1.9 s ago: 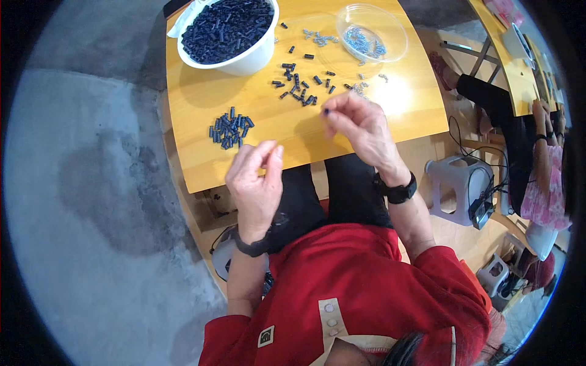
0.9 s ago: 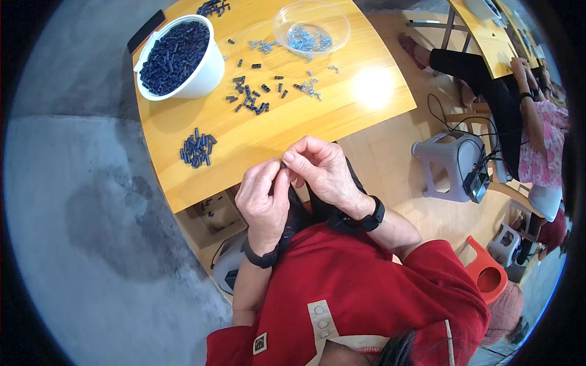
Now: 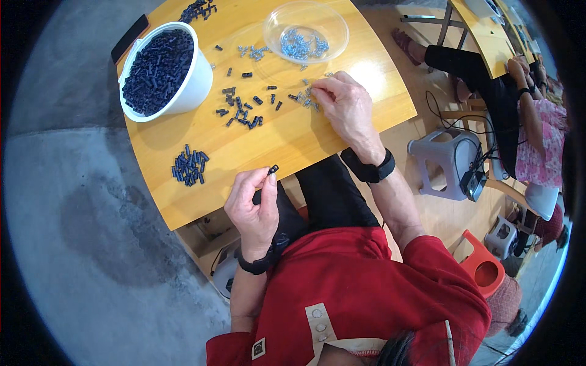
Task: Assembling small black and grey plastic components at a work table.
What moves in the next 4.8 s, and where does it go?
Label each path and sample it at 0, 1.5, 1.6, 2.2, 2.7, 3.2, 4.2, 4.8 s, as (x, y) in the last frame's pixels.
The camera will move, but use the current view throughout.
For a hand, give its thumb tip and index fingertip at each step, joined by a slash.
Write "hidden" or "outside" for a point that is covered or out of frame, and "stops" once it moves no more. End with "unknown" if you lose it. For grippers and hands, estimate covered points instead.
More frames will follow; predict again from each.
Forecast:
black plastic sleeve: (273, 169) (283, 207) (283, 207) (283, 206) (282, 207) (285, 206) (275, 199) (259, 190)
small metal spring: hidden hidden hidden hidden (289, 203) (292, 201) (278, 197) (262, 188)
black plastic plunger: (278, 105) (278, 105) (278, 105) (278, 105) (278, 105) (278, 105) (278, 105) (281, 150)
left hand: (270, 175)/(268, 171) (276, 209)/(273, 205) (276, 209)/(273, 206) (276, 209)/(274, 206) (277, 211)/(273, 205) (278, 211)/(275, 207) (271, 204)/(268, 200) (259, 196)/(254, 192)
right hand: (319, 90)/(319, 87) (294, 208)/(295, 203) (294, 209)/(295, 203) (293, 206)/(293, 201) (296, 206)/(294, 199) (298, 206)/(298, 200) (282, 196)/(284, 193) (291, 106)/(285, 103)

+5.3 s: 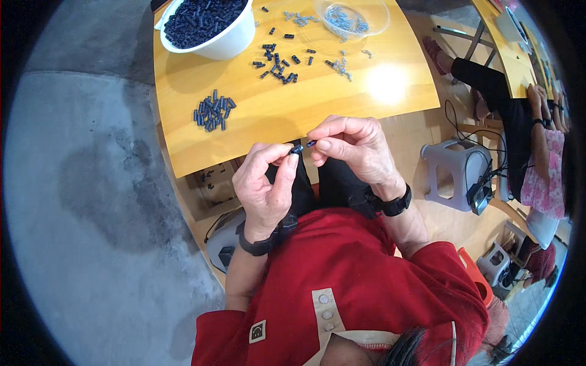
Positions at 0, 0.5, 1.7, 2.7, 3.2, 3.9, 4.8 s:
black plastic sleeve: (296, 149) (310, 158) (312, 156) hidden hidden (222, 73) (222, 73)
black plastic plunger: (311, 144) (320, 155) (317, 152) hidden hidden hidden hidden
black plastic sleeve: (295, 78) (295, 78) (295, 78) (295, 78) (295, 78) (293, 78) (310, 144)
left hand: (292, 155)/(289, 147) (300, 160)/(297, 152) (301, 158)/(300, 152) (303, 162)/(302, 155) (232, 121)/(225, 118) (219, 101)/(210, 98) (303, 151)/(304, 134)
right hand: (321, 143)/(313, 134) (330, 154)/(323, 148) (327, 134)/(302, 150) (304, 151)/(310, 161) (289, 112)/(292, 116) (293, 84)/(296, 73) (314, 149)/(316, 125)

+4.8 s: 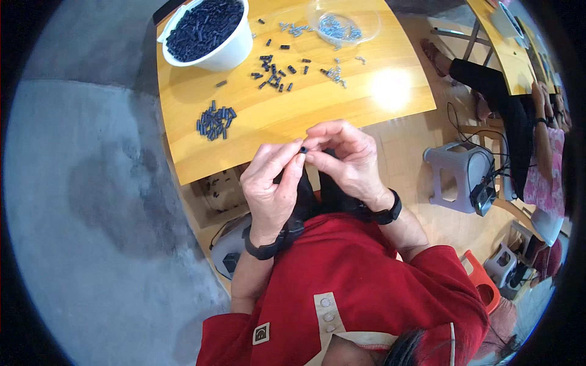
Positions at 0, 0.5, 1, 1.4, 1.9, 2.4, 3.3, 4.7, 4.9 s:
black plastic sleeve: (303, 150) (298, 143) (295, 137) (294, 139) (300, 153) (301, 163) (285, 148) (297, 158) (299, 159)
small metal spring: hidden hidden hidden hidden (313, 144) (305, 161) (289, 148) (302, 157) hidden
black plastic plunger: (324, 71) (324, 71) (324, 71) (324, 71) (324, 71) (324, 71) hidden (308, 155) (307, 157)
left hand: (298, 157)/(298, 140) (298, 150)/(297, 137) (290, 144)/(288, 136) (289, 147)/(287, 136) (294, 161)/(291, 148) (299, 169)/(296, 158) (283, 155)/(280, 145) (295, 165)/(291, 152) (295, 166)/(292, 154)
right hand: (309, 155)/(310, 132) (306, 143)/(308, 136) (368, 68)/(369, 63) (366, 68)/(369, 67) (321, 146)/(319, 139) (309, 162)/(309, 154) (327, 77)/(327, 72) (321, 148)/(312, 149) (319, 152)/(312, 151)

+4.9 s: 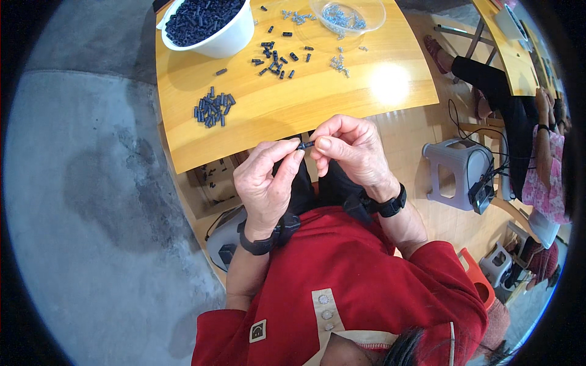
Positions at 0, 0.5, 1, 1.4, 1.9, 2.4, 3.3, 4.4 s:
left hand: (296, 154)/(294, 141) (300, 153)/(298, 144) (301, 155)/(299, 143) (302, 153)/(300, 143) (307, 153)/(301, 142) (299, 156)/(295, 150) (214, 117)/(207, 114) (292, 166)/(291, 158)
right hand: (322, 140)/(315, 139) (315, 144)/(312, 144) (328, 137)/(318, 138) (320, 139)/(315, 142) (315, 145)/(306, 153) (297, 150)/(298, 159) (294, 65)/(299, 69) (308, 172)/(305, 163)

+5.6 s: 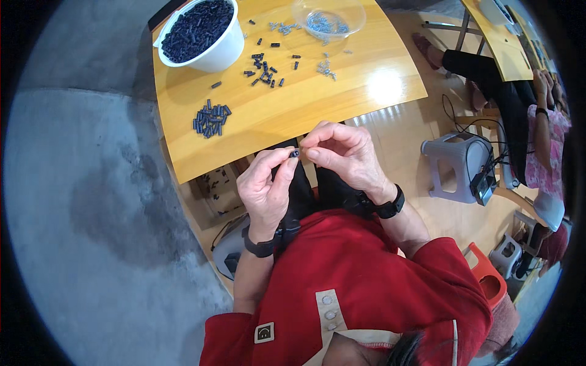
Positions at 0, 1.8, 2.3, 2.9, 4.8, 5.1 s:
black plastic sleeve: (294, 154) (293, 146) (296, 154) (300, 157) (278, 146) (288, 150)
small metal spring: hidden hidden (327, 126) (318, 142) (281, 146) (292, 148)
black plastic plunger: (296, 65) (296, 65) (296, 65) (296, 65) (287, 91) (301, 133)
left hand: (291, 160)/(290, 149) (289, 153)/(288, 149) (295, 161)/(292, 154) (296, 162)/(294, 155) (277, 152)/(273, 148) (286, 155)/(282, 150)
right hand: (309, 153)/(304, 145) (354, 80)/(353, 77) (335, 123)/(324, 118) (327, 140)/(319, 139) (297, 96)/(292, 89) (314, 129)/(305, 125)

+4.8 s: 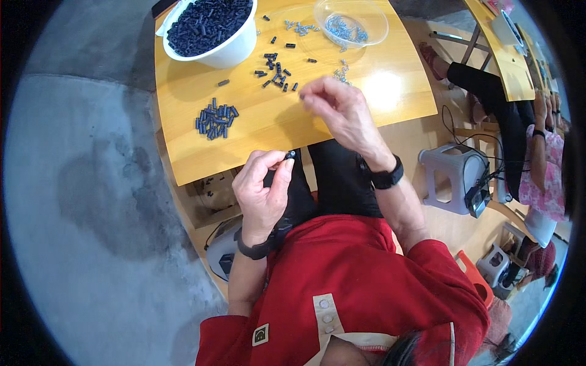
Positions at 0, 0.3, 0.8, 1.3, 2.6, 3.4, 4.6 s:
black plastic sleeve: (290, 155) (303, 160) (314, 167) (313, 167) (308, 167) (318, 170) (271, 157)
small metal spring: (293, 154) (306, 158) (318, 165) hidden hidden hidden hidden
black plastic plunger: (303, 96) (320, 145) (328, 164) (323, 166) hidden hidden hidden
left hand: (289, 160)/(285, 156) (300, 165)/(296, 160) (309, 173)/(307, 167) (306, 170)/(305, 166) (304, 171)/(302, 167) (313, 174)/(314, 170) (266, 161)/(262, 155)
right hand: (312, 101)/(308, 94) (332, 141)/(322, 135) (341, 152)/(329, 155) (332, 155)/(327, 159) (323, 157)/(317, 162) (328, 157)/(309, 170) (277, 155)/(278, 161)

